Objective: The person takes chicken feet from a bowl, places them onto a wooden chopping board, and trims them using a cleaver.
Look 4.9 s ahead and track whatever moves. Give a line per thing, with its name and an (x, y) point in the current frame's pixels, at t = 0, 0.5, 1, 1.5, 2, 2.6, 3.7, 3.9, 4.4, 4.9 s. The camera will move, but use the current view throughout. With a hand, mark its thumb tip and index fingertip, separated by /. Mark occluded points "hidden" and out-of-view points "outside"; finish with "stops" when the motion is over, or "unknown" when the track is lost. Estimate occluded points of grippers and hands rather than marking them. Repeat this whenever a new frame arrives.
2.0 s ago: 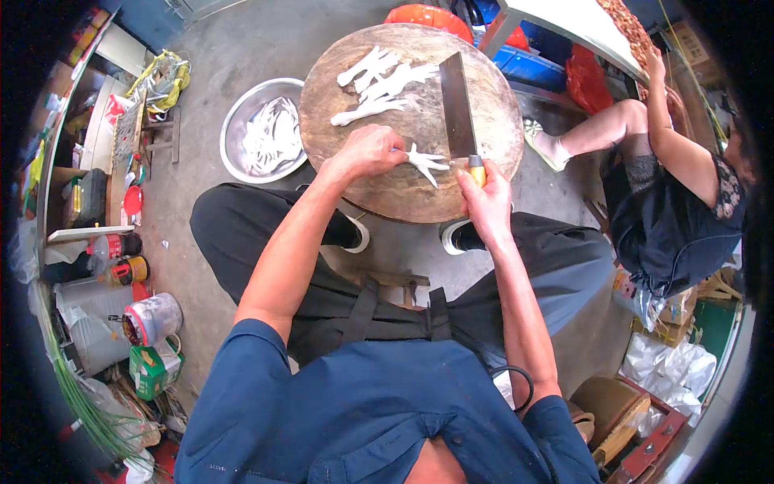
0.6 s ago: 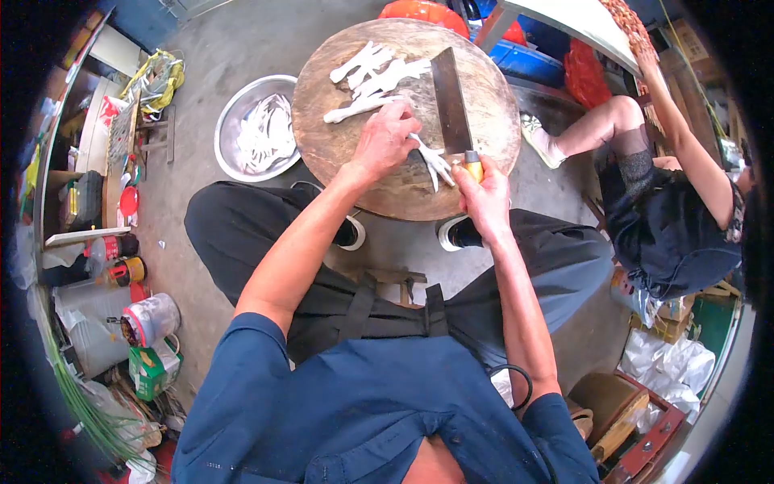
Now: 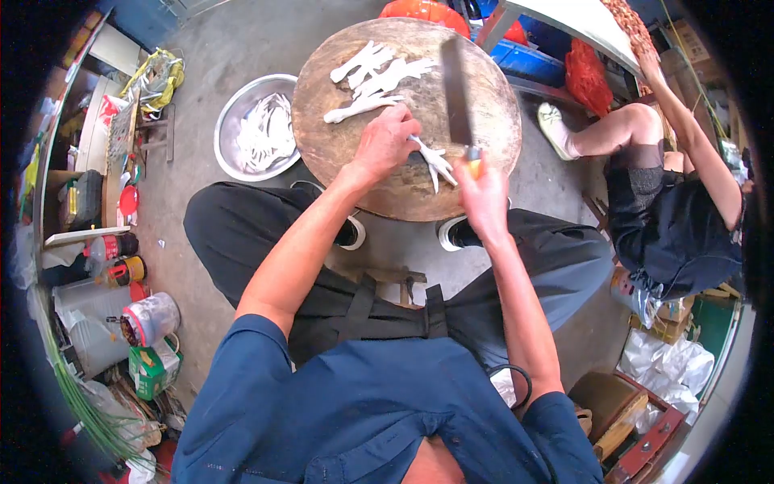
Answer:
cleaver with yellow handle: (458, 103) (467, 118) (469, 124) (446, 113) (447, 113) (469, 114) (467, 142) (466, 141) (447, 121) (468, 92)
white chicken foot: (429, 155) (429, 157) (415, 138) (416, 152) (415, 151) (395, 96) (405, 76) stops
white chicken foot: (358, 108) (358, 108) (358, 108) (358, 108) (358, 108) hidden (408, 160) (401, 146) (404, 163) (406, 163)
left hand: (414, 144)/(412, 135) (419, 149)/(421, 139) (401, 140)/(398, 135) (398, 150)/(400, 145) (402, 151)/(402, 145) (379, 99)/(376, 95) (391, 169)/(393, 172) (389, 147)/(381, 152) (392, 162)/(385, 160) (393, 162)/(384, 162)
right hand: (456, 162)/(463, 160) (468, 172)/(472, 178) (465, 180)/(468, 179) (445, 165)/(450, 164) (448, 161)/(454, 162) (467, 165)/(469, 168) (460, 199)/(463, 198) (462, 197)/(463, 200) (444, 182)/(448, 182) (450, 162)/(456, 163)

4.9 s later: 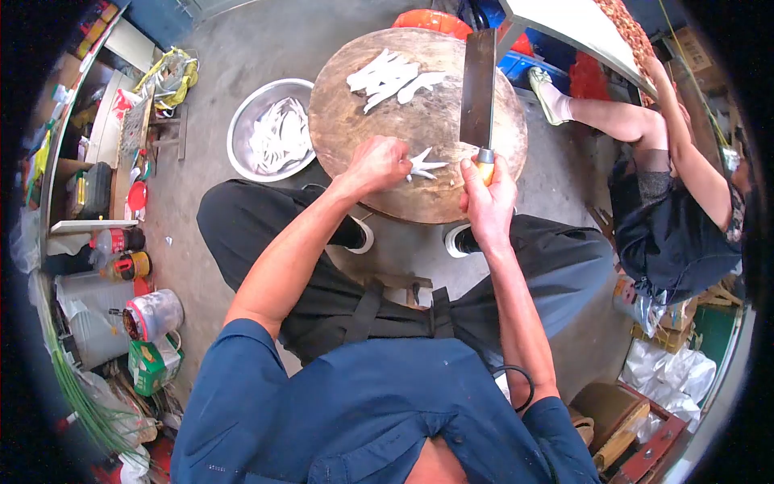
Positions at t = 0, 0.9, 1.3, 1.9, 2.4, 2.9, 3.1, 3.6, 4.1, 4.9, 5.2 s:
cleaver with yellow handle: (478, 98) (449, 125) (475, 98) (477, 127) (459, 120) (474, 100) (449, 128) (473, 128) (448, 111) (447, 117) (472, 123)
white chicken foot: (417, 166) (422, 168) (424, 168) (425, 154) (421, 161) (421, 160) (420, 161) (426, 163) (428, 152) (429, 156) (431, 160)
left hand: (405, 164)/(397, 164) (415, 158)/(409, 157) (414, 160)/(409, 159) (410, 150)/(405, 147) (408, 156)/(405, 155) (407, 156)/(403, 154) (408, 153)/(404, 153) (410, 160)/(404, 157) (415, 144)/(410, 134) (415, 145)/(410, 134) (412, 151)/(416, 143)
right hand: (461, 163)/(466, 165) (451, 174)/(457, 175) (469, 160)/(472, 161) (475, 175)/(476, 178) (456, 176)/(460, 177) (463, 160)/(469, 163) (456, 168)/(459, 172) (470, 177)/(472, 179) (449, 162)/(455, 166) (451, 159)/(454, 165) (470, 171)/(472, 175)

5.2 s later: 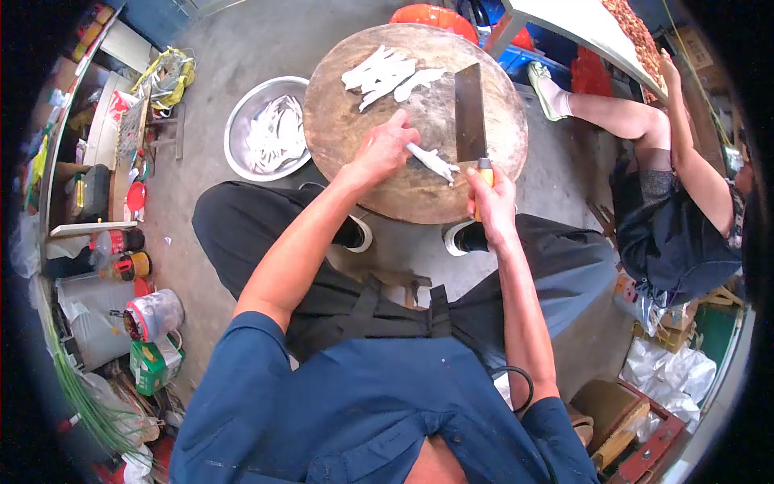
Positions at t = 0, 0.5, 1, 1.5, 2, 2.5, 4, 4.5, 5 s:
cleaver with yellow handle: (470, 121) (490, 132) (448, 149) (445, 161) (443, 168) (447, 171) (467, 94) (441, 130) (430, 126)
white chicken foot: (428, 159) (380, 55) hidden hidden hidden hidden hidden hidden hidden
white chicken foot: (386, 86) (386, 86) (386, 86) (395, 77) (371, 111) (398, 135) (399, 169) (395, 167) (401, 167)
left hand: (409, 150)/(413, 141) (379, 62)/(375, 54) (388, 88)/(386, 81) (391, 95)/(389, 89) (377, 116)/(374, 114) (391, 132)/(387, 127) (378, 169)/(379, 168) (374, 164)/(374, 162) (389, 161)/(392, 156)
right hand: (468, 171)/(470, 174) (480, 176)/(480, 181) (451, 205)/(452, 209) (449, 213)/(449, 217) (451, 220)/(451, 225) (451, 220)/(452, 225) (450, 170)/(456, 167) (445, 185)/(452, 182) (434, 179)/(441, 180)

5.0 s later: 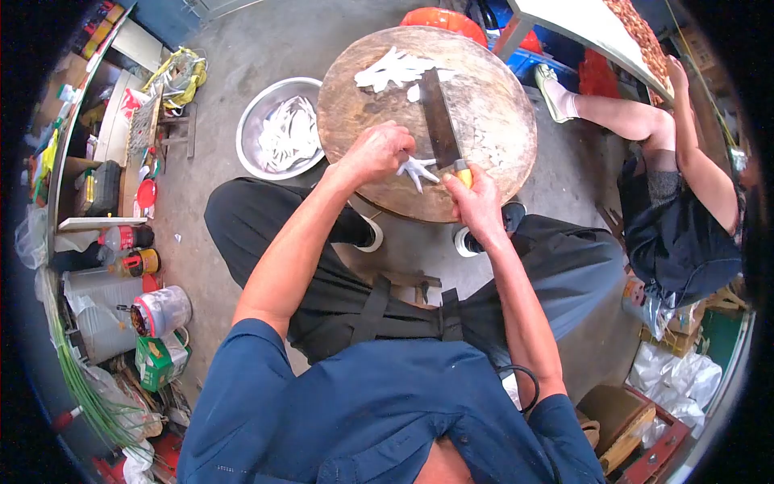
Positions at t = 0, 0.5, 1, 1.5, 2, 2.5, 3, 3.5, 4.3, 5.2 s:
cleaver with yellow handle: (441, 125) (439, 125) (475, 131) (447, 128) (452, 118) (457, 128) (431, 125) (428, 123) (501, 143) (506, 178)
white chicken foot: (412, 166) (412, 166) (411, 148) (417, 166) (418, 167) (422, 171) (421, 166) (420, 167) (394, 92) (405, 87)
left hand: (402, 159)/(405, 154) (402, 158)/(403, 155) (396, 151)/(395, 145) (403, 162)/(401, 157) (403, 164)/(400, 159) (413, 168)/(409, 158) (414, 161)/(402, 137) (415, 162)/(401, 139) (392, 98)/(389, 89) (471, 147)/(454, 116)
right hand: (446, 176)/(452, 178) (442, 176)/(449, 179) (472, 186)/(475, 185) (449, 183)/(455, 183) (449, 175)/(456, 173) (459, 184)/(463, 180) (438, 179)/(445, 178) (436, 175)/(445, 183) (496, 191)/(494, 193) (491, 222)/(490, 226)

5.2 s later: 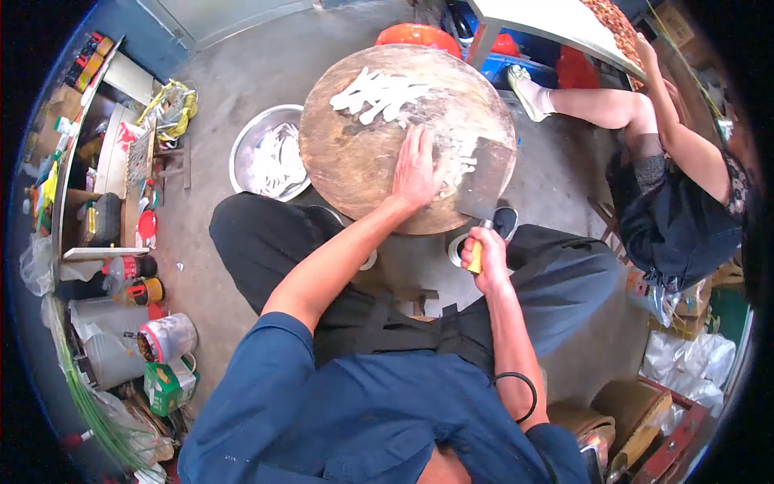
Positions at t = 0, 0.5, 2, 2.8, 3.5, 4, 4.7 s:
cleaver with yellow handle: (485, 184) (467, 173) (440, 169) (452, 2) (468, 101) (465, 114) (461, 112)
small heap of claw trimmings: (456, 169) (454, 159) (425, 153) (416, 37) hidden hidden hidden
left hand: (447, 158)/(428, 129) (460, 146)/(460, 133) (434, 154)/(431, 142) outside (239, 159)/(242, 152) (273, 178)/(266, 175) (268, 171)/(265, 172)
right hand: (474, 229)/(474, 233) (459, 219)/(461, 223) (429, 224)/(432, 225) (444, 46)/(448, 48) (462, 153)/(468, 153) (464, 165)/(475, 162) (459, 162)/(467, 160)

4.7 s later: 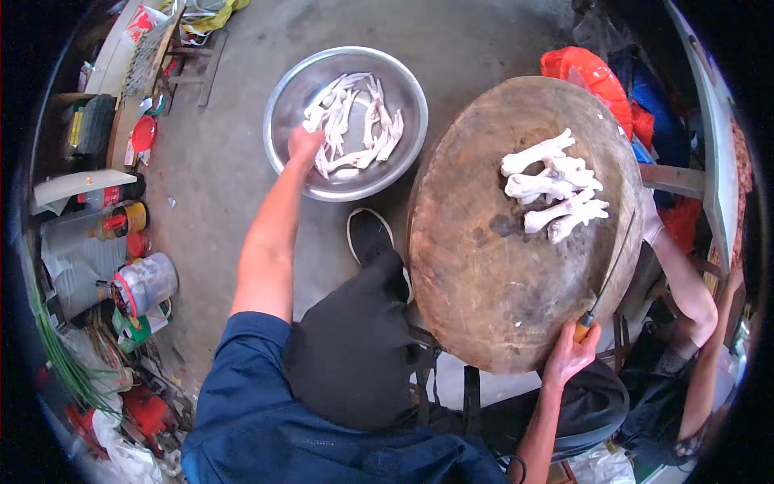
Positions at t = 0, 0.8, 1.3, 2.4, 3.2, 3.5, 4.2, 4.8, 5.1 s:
cleaver with yellow handle: (613, 266) (622, 299) (622, 340) (609, 349) (602, 350) (597, 341) (598, 336) (604, 340) (603, 323)
handful of chicken feet: (318, 123) (549, 277) (572, 253) (555, 266) stops
white chicken foot: hidden hidden hidden (539, 320) (539, 340) (538, 343) (534, 333) (541, 334) (541, 333)
left hand: (322, 137)/(317, 132) (505, 293)/(535, 259) (555, 262)/(564, 240) (523, 324)/(527, 311) (529, 336)/(528, 330) (529, 339)/(530, 333) (524, 326)/(528, 321) (537, 323)/(542, 322) (535, 324)/(540, 323)
right hand: (575, 321)/(581, 322) (577, 338)/(582, 334) (583, 362)/(579, 360) (571, 370)/(567, 370) (556, 390)/(557, 379) (559, 379)/(558, 372) (566, 374)/(562, 369) (567, 378)/(565, 371) (563, 363)/(561, 357)

